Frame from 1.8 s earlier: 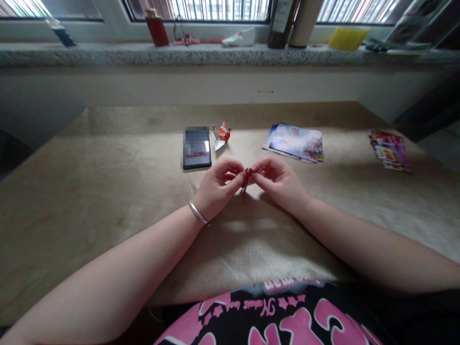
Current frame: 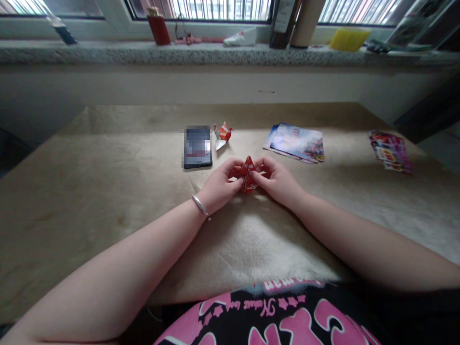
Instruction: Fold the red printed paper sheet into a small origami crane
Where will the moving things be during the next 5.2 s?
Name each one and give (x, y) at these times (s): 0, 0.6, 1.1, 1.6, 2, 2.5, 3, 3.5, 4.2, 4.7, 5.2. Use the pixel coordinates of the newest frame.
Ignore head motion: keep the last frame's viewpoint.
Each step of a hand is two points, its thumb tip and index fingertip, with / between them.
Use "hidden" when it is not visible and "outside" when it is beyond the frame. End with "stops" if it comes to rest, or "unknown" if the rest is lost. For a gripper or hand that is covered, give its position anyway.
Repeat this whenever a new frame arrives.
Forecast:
red printed origami paper: (249, 175) (251, 175) (244, 170) stops
left hand: (248, 181)/(249, 170) (253, 174)/(249, 169) (242, 174)/(238, 162) (240, 178)/(247, 172) (238, 178)/(243, 175) (240, 179)/(244, 176) (234, 183)/(240, 177) (234, 193)/(248, 183) (231, 195)/(247, 184) (231, 196)/(249, 183) (230, 192)/(247, 183)
right hand: (247, 174)/(252, 172) (248, 168)/(254, 166) (247, 177)/(254, 169) (246, 181)/(247, 173) (245, 182)/(245, 180) (249, 187)/(242, 189) (252, 187)/(244, 190) (255, 184)/(246, 187) (250, 181)/(238, 175) (247, 169)/(239, 163) (249, 164)/(240, 157)

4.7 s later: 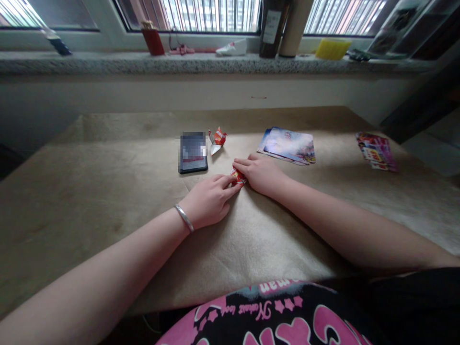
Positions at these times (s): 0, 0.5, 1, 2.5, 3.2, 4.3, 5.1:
left hand: (226, 200)/(243, 186) (225, 196)/(241, 187) (236, 194)/(240, 181) (227, 193)/(230, 181) (231, 193)/(240, 178) (226, 180)/(226, 181) (224, 178)/(228, 176)
right hand: (241, 173)/(233, 168) (243, 168)/(234, 161) (238, 173)/(233, 164) (243, 191)/(238, 193) (246, 183)/(244, 182) (246, 178)/(245, 179) (245, 179)/(239, 174)

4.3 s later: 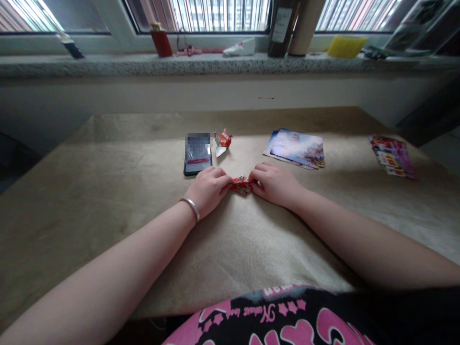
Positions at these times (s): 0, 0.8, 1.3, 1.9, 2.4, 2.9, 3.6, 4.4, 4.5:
left hand: (232, 184)/(231, 185) (230, 183)/(234, 180) (234, 186)/(235, 187) (233, 185)/(228, 187) (224, 184)/(221, 186) (230, 186)/(233, 184) (229, 187)/(229, 189) stops

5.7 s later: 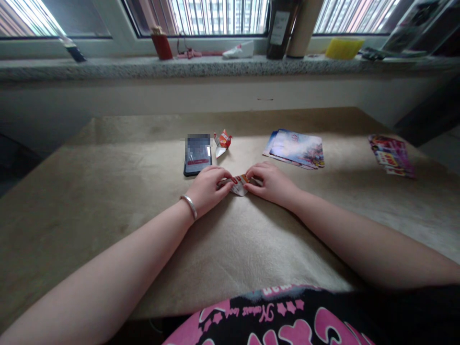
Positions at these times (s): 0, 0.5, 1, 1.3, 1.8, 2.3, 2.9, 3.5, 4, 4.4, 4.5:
left hand: (233, 184)/(232, 183) (230, 186)/(231, 188) (226, 189)/(230, 190) (224, 188)/(227, 191) (221, 191)/(228, 194) (220, 192)/(227, 194) (231, 196)/(239, 184) (236, 204)/(242, 188) (235, 201)/(244, 199) stops
right hand: (245, 186)/(247, 183) (247, 185)/(246, 187) (248, 188)/(246, 190) (249, 189)/(247, 191) (255, 190)/(252, 194) (260, 189)/(254, 194) (252, 191)/(245, 188) (244, 191)/(241, 182) (247, 185)/(238, 179) (248, 184)/(238, 174) (248, 184)/(239, 173)

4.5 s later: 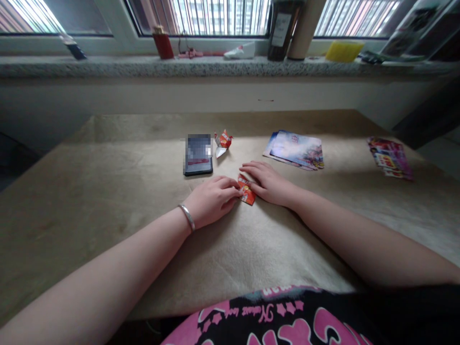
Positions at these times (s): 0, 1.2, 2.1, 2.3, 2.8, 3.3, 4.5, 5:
red printed origami paper: (246, 191) (244, 179) (246, 179) (244, 178) (243, 179) stops
left hand: (236, 198)/(243, 197) (238, 201)/(242, 182) (239, 204)/(244, 182) (238, 207)/(248, 189) (233, 205)/(251, 192) (231, 205)/(249, 192) (233, 188)/(235, 187) (234, 185)/(235, 182)
right hand: (249, 184)/(239, 173) (251, 184)/(247, 185) (260, 187)/(251, 186) (259, 187)/(248, 190) (249, 185)/(240, 177) (247, 180)/(240, 167) (249, 184)/(249, 184) (247, 184)/(246, 185)

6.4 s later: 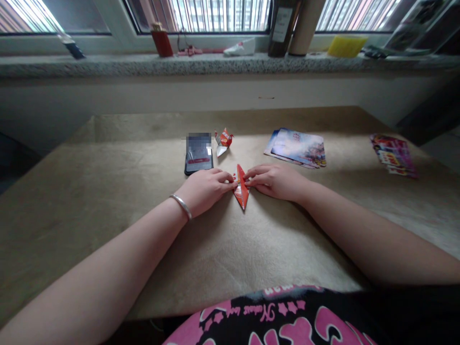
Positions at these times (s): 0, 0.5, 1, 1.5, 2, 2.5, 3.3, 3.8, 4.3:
left hand: (228, 189)/(238, 187) (221, 189)/(234, 189) (231, 196)/(243, 192) (235, 197)/(242, 182) (237, 192)/(236, 180) (235, 189)/(233, 184) (236, 190)/(242, 178) (233, 185)/(236, 180) (232, 186)/(238, 187)
right hand: (255, 185)/(246, 189) (260, 185)/(248, 189) (252, 182)/(249, 182) (249, 189)/(247, 179) (249, 189)/(246, 179) (248, 190)/(243, 179) (249, 188)/(243, 181) (251, 186)/(249, 180) (257, 186)/(251, 187)

